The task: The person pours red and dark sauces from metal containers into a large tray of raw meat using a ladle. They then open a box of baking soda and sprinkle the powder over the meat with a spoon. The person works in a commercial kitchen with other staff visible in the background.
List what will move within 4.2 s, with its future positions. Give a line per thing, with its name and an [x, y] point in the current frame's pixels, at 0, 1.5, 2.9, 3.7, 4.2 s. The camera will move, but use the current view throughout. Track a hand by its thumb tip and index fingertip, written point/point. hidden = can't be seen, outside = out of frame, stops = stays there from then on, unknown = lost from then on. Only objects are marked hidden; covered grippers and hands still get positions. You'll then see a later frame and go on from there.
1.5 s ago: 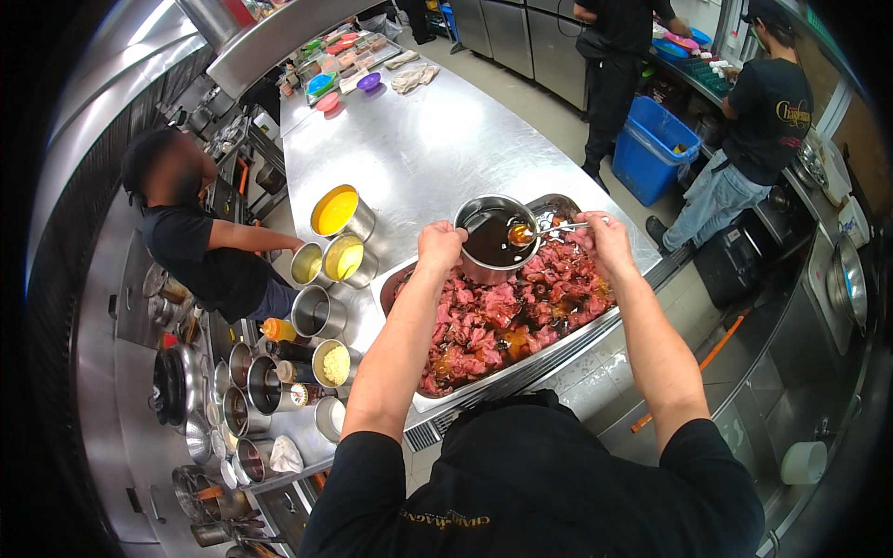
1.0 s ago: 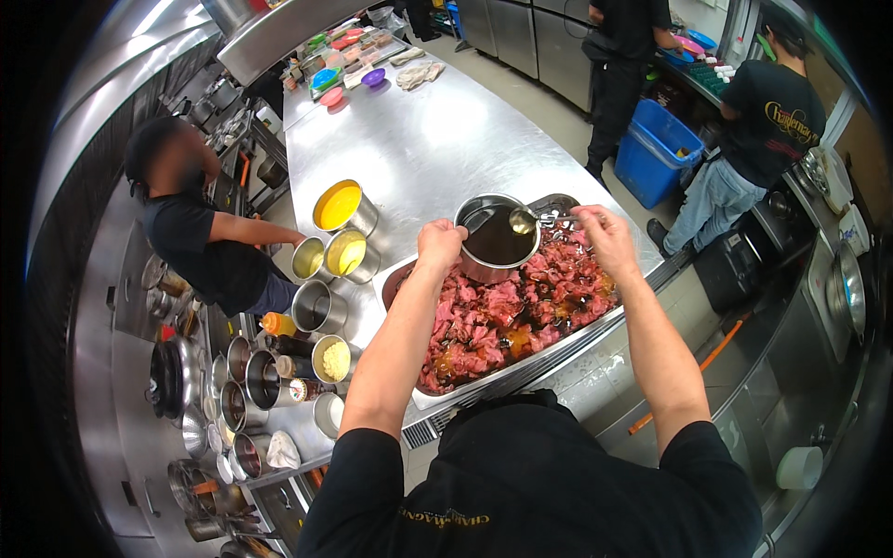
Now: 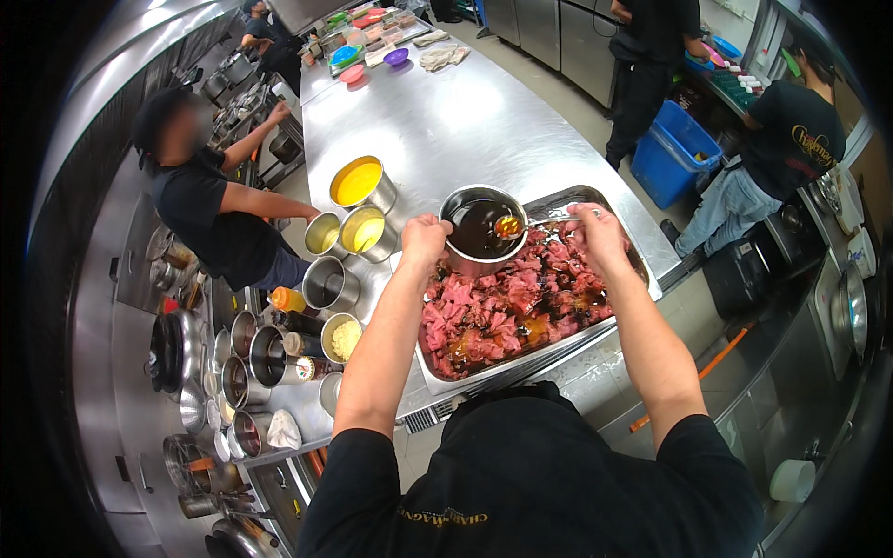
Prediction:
steel pot of dark sauce: [483, 229] [466, 231] [425, 243] [411, 255] [416, 255]
small metal ladle: [530, 223] [518, 224] [478, 233] [471, 240] [455, 251]
left hand: [447, 226]/[442, 232] [432, 231]/[425, 239] [395, 243]/[388, 250] [380, 256]/[376, 263] [384, 255]/[380, 264]
right hand: [577, 208]/[569, 210] [567, 209]/[559, 212] [526, 217]/[519, 219] [519, 222]/[512, 223] [485, 235]/[481, 236]

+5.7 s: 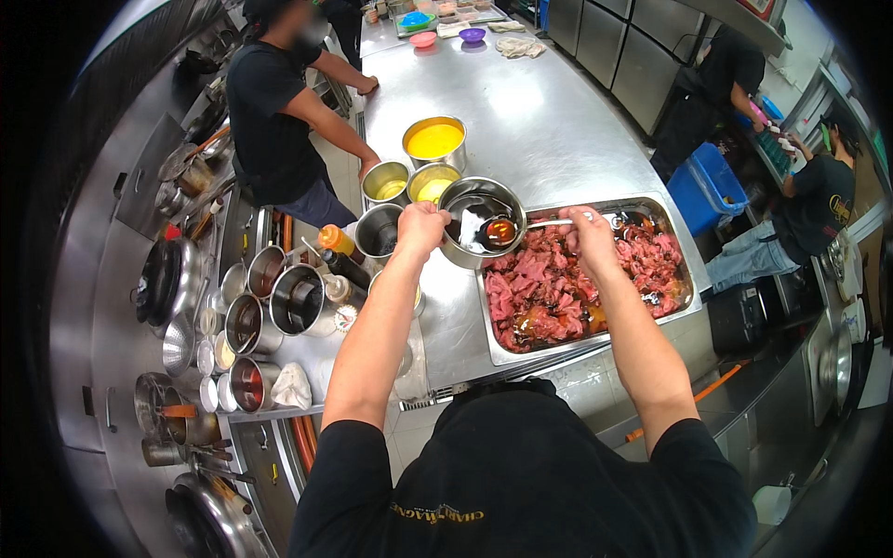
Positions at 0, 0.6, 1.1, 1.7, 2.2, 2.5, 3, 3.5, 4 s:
steel pot of dark sauce: [481, 220] [448, 233] [449, 231] [456, 231] [448, 236] [454, 239] [425, 263] [376, 292] [294, 359]
small metal ladle: [525, 226] [510, 213] [529, 221] [503, 233] [521, 212] [498, 238] [549, 251] [582, 251] [577, 269]
left hand: [446, 218]/[441, 224] [414, 231]/[411, 239] [413, 233]/[411, 238] [420, 230]/[415, 237] [414, 237]/[410, 245] [419, 241]/[415, 249] [392, 278]/[390, 283] [345, 315]/[340, 324] [276, 378]/[270, 389]
right hand: [571, 211]/[562, 215] [551, 214]/[544, 211] [576, 209]/[570, 211] [549, 216]/[541, 219] [566, 212]/[557, 208] [535, 219]/[527, 222] [579, 232]/[571, 235] [593, 257]/[587, 252] [612, 272]/[608, 264]

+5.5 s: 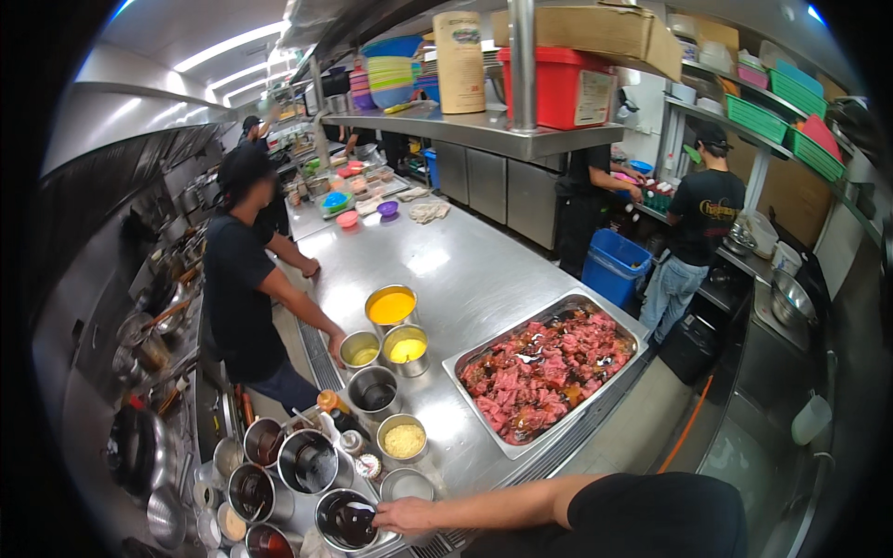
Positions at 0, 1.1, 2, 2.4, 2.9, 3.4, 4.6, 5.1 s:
left hand: outside [624, 432]/[618, 426] [677, 319]/[673, 317] [665, 321]/[659, 321] [649, 318]/[640, 321] [631, 294]/[626, 303] [553, 285]/[542, 290] [550, 281]/[539, 288]
right hand: [387, 528]/[376, 522] [653, 444]/[650, 441] [708, 387]/[707, 390] [699, 394]/[699, 401] [699, 335]/[697, 336] [623, 299]/[623, 303] outside outside

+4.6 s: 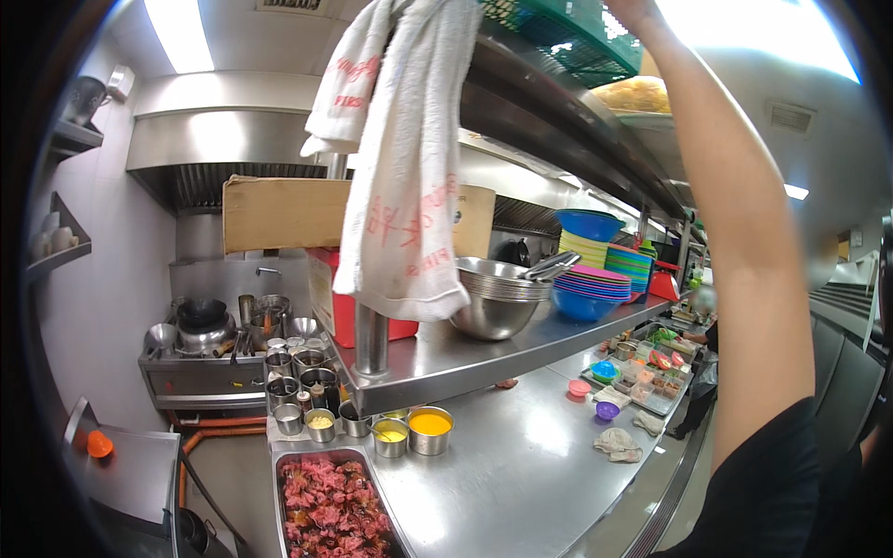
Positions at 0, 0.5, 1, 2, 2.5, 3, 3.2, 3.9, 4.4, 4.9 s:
green plastic basket of seasonings: [558, 39] [575, 34] [674, 73] [653, 516] [548, 549] [516, 550] stops
orange baking soda box: hidden hidden hidden [636, 465] [503, 528] [474, 520] [469, 510] [568, 546] outside outside
left hand: outside/[449, 550] outside/[450, 546] outside/[454, 546] [558, 451]/[579, 453] [462, 557]/[472, 531] [478, 539]/[449, 517] [479, 529]/[458, 514] outside/[557, 543] outside/[573, 557] outside
right hand: outside outside [761, 19]/[765, 8] [780, 482]/[797, 461] [655, 543]/[653, 525] [606, 546]/[605, 535] [602, 546]/[602, 535] outside/[606, 524] outside outside

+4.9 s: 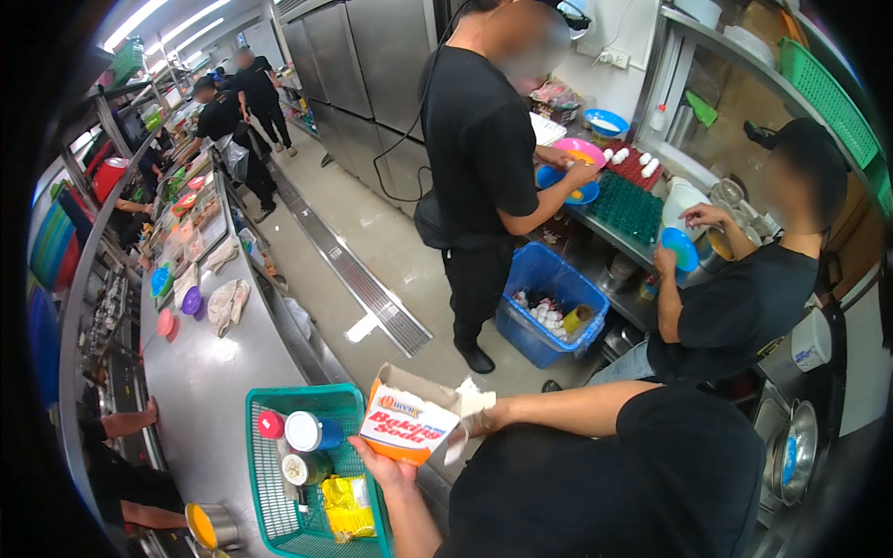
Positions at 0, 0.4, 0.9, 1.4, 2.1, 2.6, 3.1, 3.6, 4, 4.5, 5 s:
orange baking soda box: [410, 421] [442, 458] [454, 491] [499, 477] [581, 459] [586, 484] outside outside outside outside outside
left hand: [348, 442]/[373, 407] [382, 462]/[409, 431] [365, 484]/[396, 455] [415, 484]/[449, 450] [513, 469]/[538, 440] [552, 494]/[532, 491] outside outside outside outside outside
right hand: [453, 442]/[437, 426] [476, 442]/[466, 430] [495, 438]/[483, 426] [563, 423]/[551, 416] [605, 424]/[602, 422] [562, 487]/[564, 479] outside outside outside outside outside

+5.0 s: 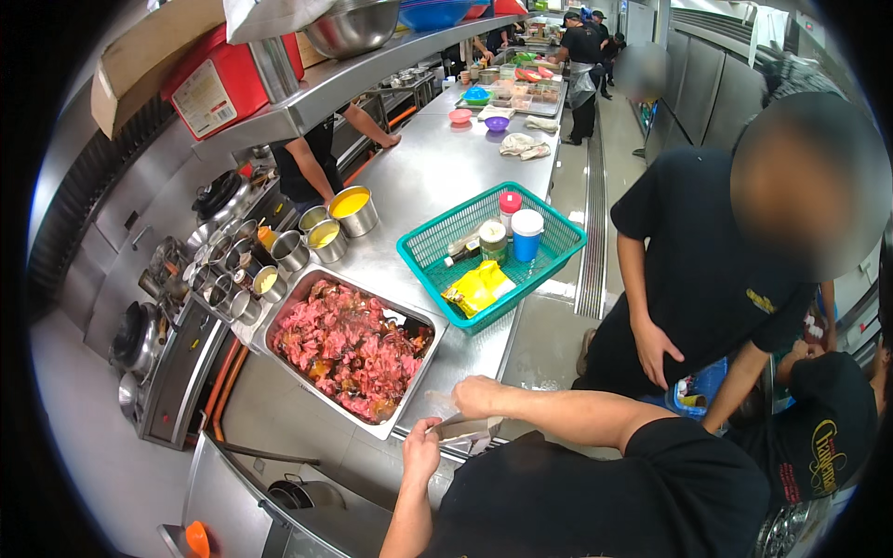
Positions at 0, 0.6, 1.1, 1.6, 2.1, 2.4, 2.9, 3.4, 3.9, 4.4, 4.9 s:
orange baking soda box: [462, 432] [471, 423] [486, 432] [491, 435] [482, 436] [458, 433] [489, 429] [489, 419] [489, 412] [487, 424] [481, 416]
left hand: [432, 434]/[437, 423] [436, 414]/[439, 412] [444, 401]/[467, 408] [438, 407]/[463, 412] [416, 409]/[448, 405] [386, 406]/[421, 394] [439, 404]/[466, 405] [461, 413]/[482, 401] [462, 408]/[477, 395] [463, 399]/[487, 406] [449, 400]/[474, 399]
right hand: [462, 408]/[463, 405] [441, 388]/[446, 383] [471, 402]/[480, 385] [482, 382]/[490, 380] [501, 379]/[500, 373] [535, 366]/[533, 360] [521, 346]/[520, 342] [550, 328]/[548, 329] [539, 374]/[537, 370] [499, 392]/[504, 384] [499, 368]/[501, 362]

